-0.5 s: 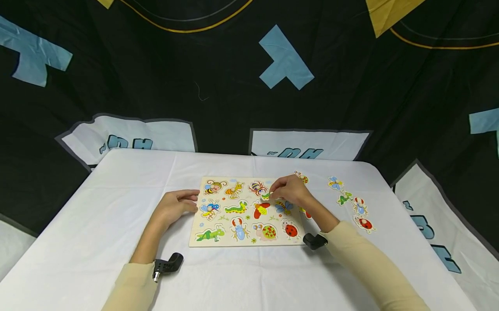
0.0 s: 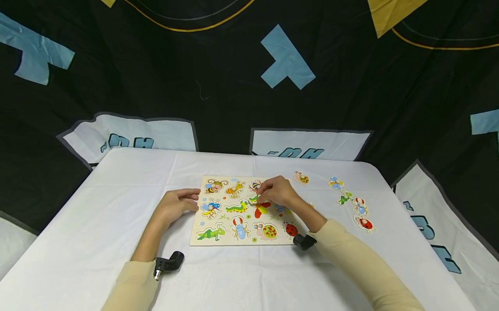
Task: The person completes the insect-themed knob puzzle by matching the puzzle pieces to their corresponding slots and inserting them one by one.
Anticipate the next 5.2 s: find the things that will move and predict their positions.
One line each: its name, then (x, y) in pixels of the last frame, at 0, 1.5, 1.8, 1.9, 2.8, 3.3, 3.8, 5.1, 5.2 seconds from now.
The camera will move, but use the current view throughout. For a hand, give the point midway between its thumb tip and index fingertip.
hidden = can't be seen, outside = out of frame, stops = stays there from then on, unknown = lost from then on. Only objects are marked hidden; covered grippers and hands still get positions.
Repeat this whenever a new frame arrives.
green caterpillar puzzle piece: (256, 200) (235, 207) stops
right hand: (252, 198) (231, 205) (229, 206) (229, 206) (230, 207) (230, 207) (231, 205) (266, 200) (270, 200)

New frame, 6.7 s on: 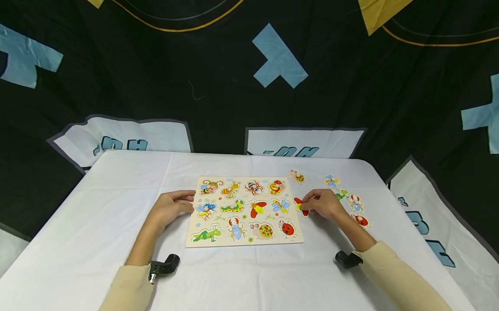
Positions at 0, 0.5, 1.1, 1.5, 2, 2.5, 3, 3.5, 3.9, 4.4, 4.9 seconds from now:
red-winged moth puzzle piece: (302, 206) (302, 206) (302, 206) (301, 204) (293, 201) (283, 203) (275, 204) (267, 206) (263, 207) (259, 208) (258, 208)
right hand: (296, 204) (296, 206) (297, 205) (296, 202) (288, 199) (280, 200) (270, 201) (261, 204) (256, 205) (253, 206) (251, 206)

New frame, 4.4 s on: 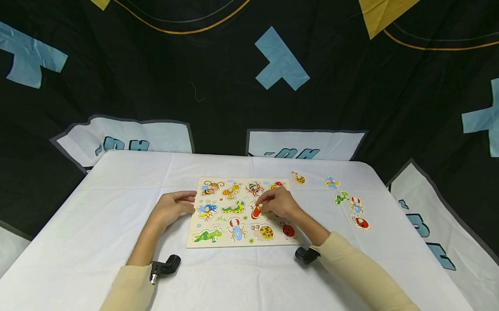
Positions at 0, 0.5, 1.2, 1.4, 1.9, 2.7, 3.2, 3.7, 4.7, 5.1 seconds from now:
right hand: (253, 207) (252, 207) (250, 208) (250, 208) (251, 208) (250, 207) (252, 205) (262, 195) (302, 179) (311, 172)

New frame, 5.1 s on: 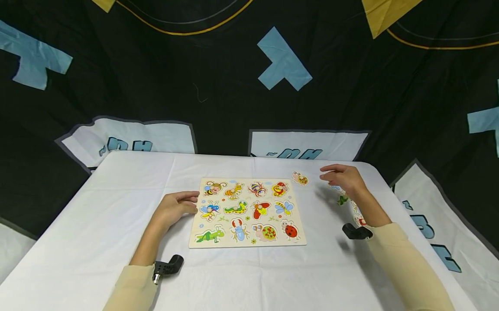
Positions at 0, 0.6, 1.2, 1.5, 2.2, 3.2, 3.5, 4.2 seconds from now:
blue dragonfly puzzle piece: (335, 184) (335, 184) (335, 184) (335, 184) (334, 183) (334, 183) (332, 182) (322, 186)
right hand: (314, 172) (324, 169) (330, 175) (328, 178) (330, 180) (329, 180) (328, 178) (319, 181)

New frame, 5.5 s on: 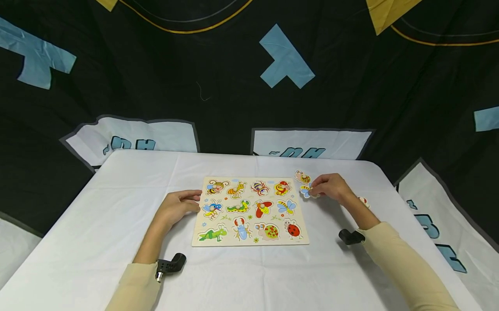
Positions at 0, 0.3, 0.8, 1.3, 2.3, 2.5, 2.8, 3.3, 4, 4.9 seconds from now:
blue dragonfly puzzle piece: (307, 192) (304, 193) (296, 199) (289, 204) stops
right hand: (304, 189) (301, 192) (293, 197) (286, 202) (281, 206) (281, 206) (281, 206) (280, 206) (281, 206) (295, 196)

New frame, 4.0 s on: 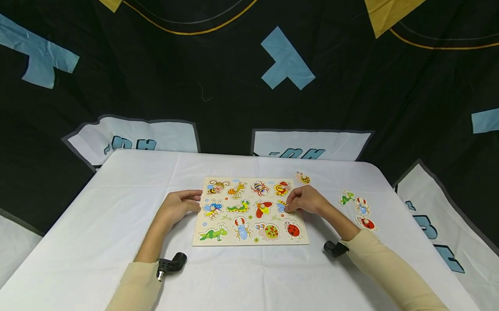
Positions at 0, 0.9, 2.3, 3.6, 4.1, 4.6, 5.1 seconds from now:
right hand: (281, 206) (295, 196) (318, 187) (340, 192) (340, 193) stops

